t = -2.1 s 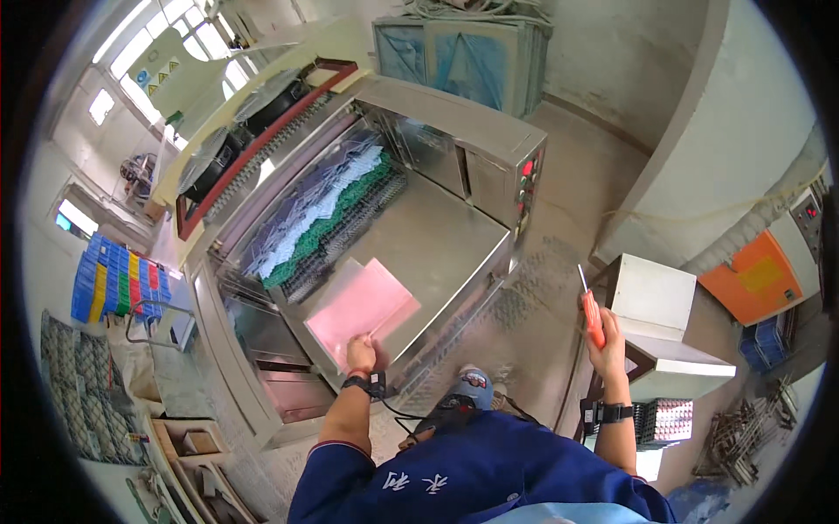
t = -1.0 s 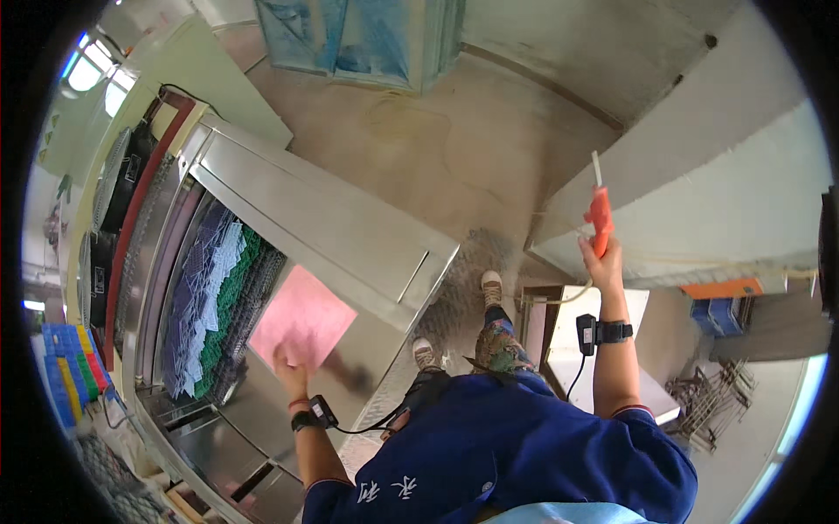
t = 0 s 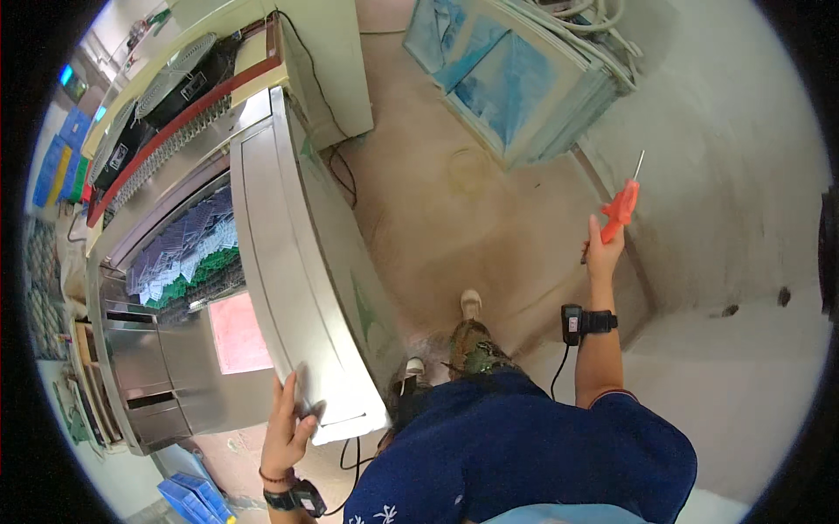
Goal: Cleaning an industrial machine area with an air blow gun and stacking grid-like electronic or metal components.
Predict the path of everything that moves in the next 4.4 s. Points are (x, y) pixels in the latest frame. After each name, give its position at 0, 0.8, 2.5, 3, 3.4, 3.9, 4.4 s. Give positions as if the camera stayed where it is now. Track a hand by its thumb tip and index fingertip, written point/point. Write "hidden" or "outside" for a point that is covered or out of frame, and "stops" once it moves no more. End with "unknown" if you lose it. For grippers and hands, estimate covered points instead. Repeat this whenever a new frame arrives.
orange air blow gun with hose: (620, 210) (546, 80) outside (169, 38) outside outside outside
left hand: (311, 416)/(285, 374) (386, 310)/(344, 264) (257, 190)/(245, 213) (267, 202)/(257, 220) (260, 196)/(249, 213) (260, 210)/(251, 226) (252, 198)/(246, 213)
right hand: (590, 217)/(603, 207) (528, 92)/(531, 82) (244, 1)/(241, 10) (161, 46)/(167, 53) outside outside outside

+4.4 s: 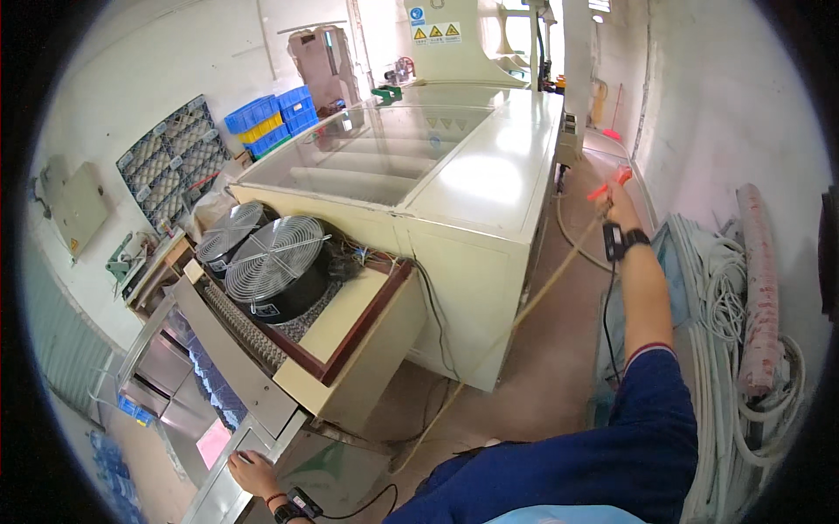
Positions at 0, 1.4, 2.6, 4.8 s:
orange air blow gun with hose: (613, 182) (540, 356) (507, 232) (559, 173)
left hand: (245, 453)/(237, 454) (314, 399)/(288, 388) (495, 234)/(489, 215) (457, 279)/(432, 268)
right hand: (610, 178)/(602, 188) (549, 368)/(554, 362) (509, 240)/(507, 240) (560, 184)/(563, 188)

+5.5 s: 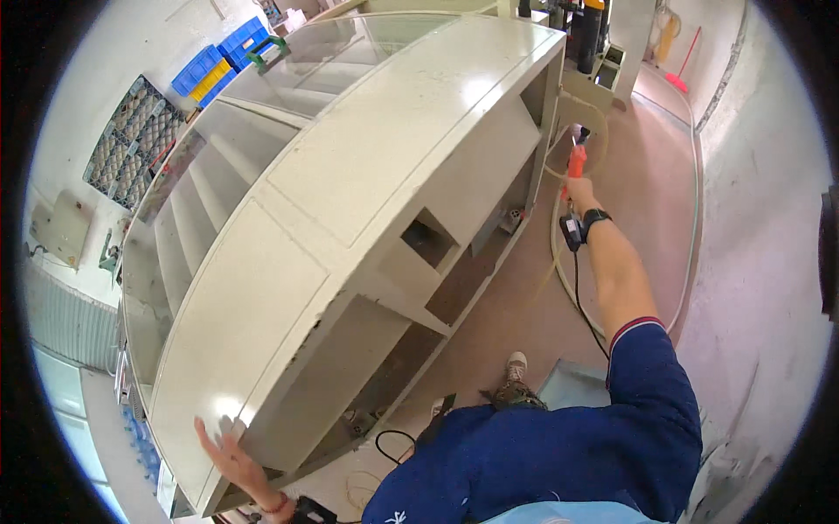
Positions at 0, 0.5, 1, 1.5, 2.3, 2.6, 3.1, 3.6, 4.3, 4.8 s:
orange air blow gun with hose: (577, 162) (516, 274) (584, 194) (538, 18) (593, 34) (599, 115) (632, 86) (639, 69) outside outside
left hand: (217, 437)/(196, 422) (245, 354)/(219, 342) (228, 375)/(204, 371) (243, 409)/(224, 399) (411, 270)/(361, 253) (535, 73)/(503, 58) (550, 43)/(524, 36) (512, 46)/(491, 42) (536, 47)/(521, 36) (544, 51)/(539, 44)
right hand: (559, 178)/(559, 185) (516, 287)/(522, 293) (573, 208)/(577, 217) (554, 26)/(558, 22) (594, 49)/(596, 51) (605, 123)/(608, 128) (627, 90)/(627, 98) (634, 72)/(634, 77) outside outside

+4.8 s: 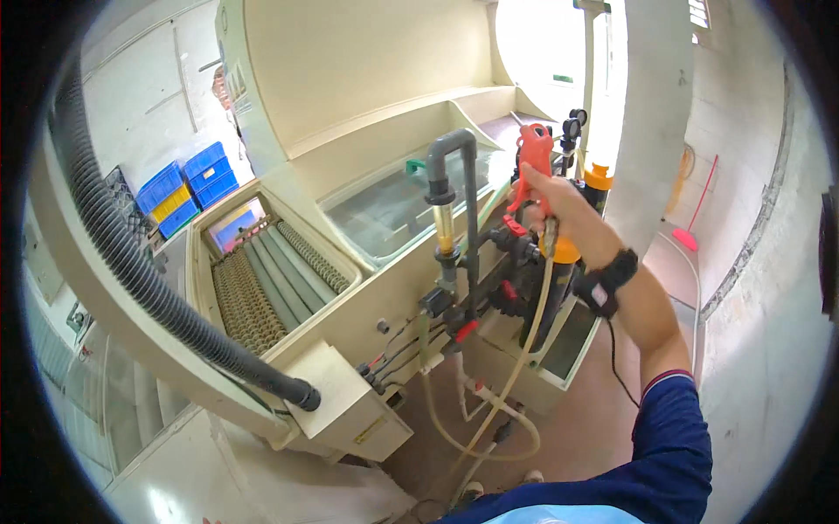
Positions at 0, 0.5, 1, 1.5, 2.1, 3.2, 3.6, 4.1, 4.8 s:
orange air blow gun with hose: (532, 160) (578, 172) (590, 173) (571, 208) (587, 177) (614, 248) (624, 225) (598, 269) (591, 286)
left hand: outside (277, 506)/(256, 506) (268, 500)/(244, 507) (250, 505)/(225, 505) (255, 503)/(235, 502) (264, 499)/(249, 506) (264, 501)/(249, 507) (262, 504)/(249, 509) (247, 507)/(229, 506)
right hand: (526, 165)/(519, 191) (574, 186)/(584, 204) (584, 183)/(591, 196) (577, 228)/(583, 232) (585, 197)/(595, 213) (603, 256)/(608, 269) (613, 231)/(617, 242) (594, 281)/(600, 293) (590, 306)/(589, 315)

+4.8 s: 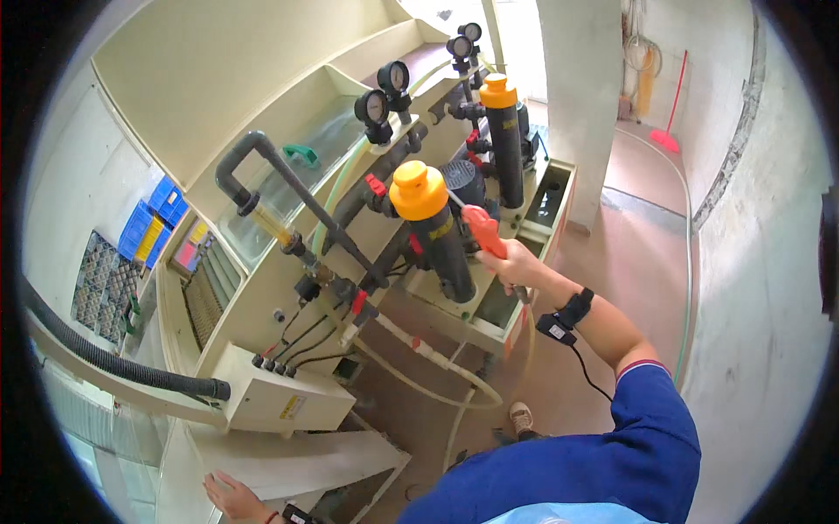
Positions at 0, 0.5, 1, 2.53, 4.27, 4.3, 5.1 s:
orange air blow gun with hose: (482, 231) (491, 324) (540, 323) outside hidden hidden outside
left hand: (216, 474)/(207, 475) (219, 465)/(209, 467) (239, 476)/(223, 472) outside unknown
right hand: (480, 256)/(488, 263) (493, 347)/(506, 348) (522, 341)/(525, 344) outside unknown

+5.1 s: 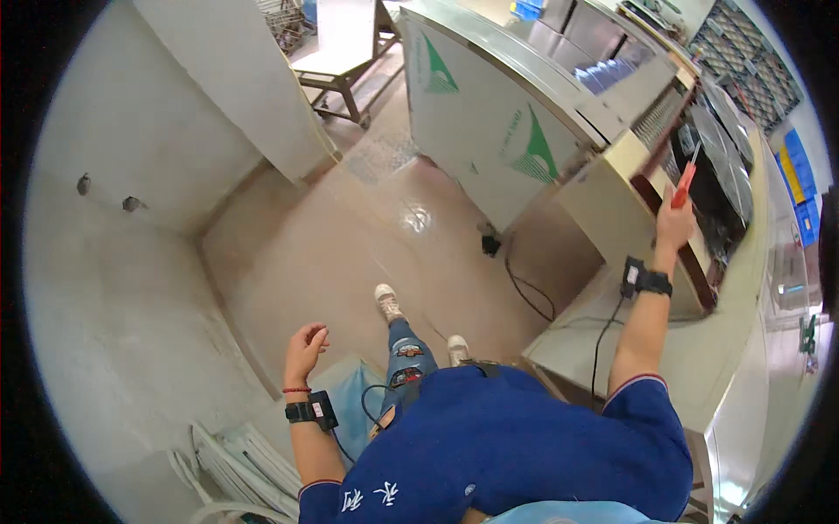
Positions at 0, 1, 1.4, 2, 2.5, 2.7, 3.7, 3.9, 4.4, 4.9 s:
pink sheet: hidden (516, 64) (516, 64) (516, 64) (516, 64) (516, 64) (519, 85) stops
orange air blow gun with hose: (683, 186) (684, 249) stops
left hand: (322, 331)/(323, 327) (338, 97)/(337, 100) (349, 56)/(354, 58) (384, 21)/(384, 26) (404, 14)/(404, 18) (422, 12)/(422, 16) (523, 82)/(535, 88) (521, 89)/(537, 92) (521, 92)/(548, 100) (533, 84)/(532, 92)
right hand: (670, 187)/(678, 199) (489, 69)/(490, 69) (473, 56)/(475, 57) (448, 34)/(449, 36) (466, 45)/(462, 55) (466, 53)/(458, 61) (427, 7)/(440, 11) (426, 8)/(440, 11) (430, 3)/(430, 9) (473, 34)/(466, 31)

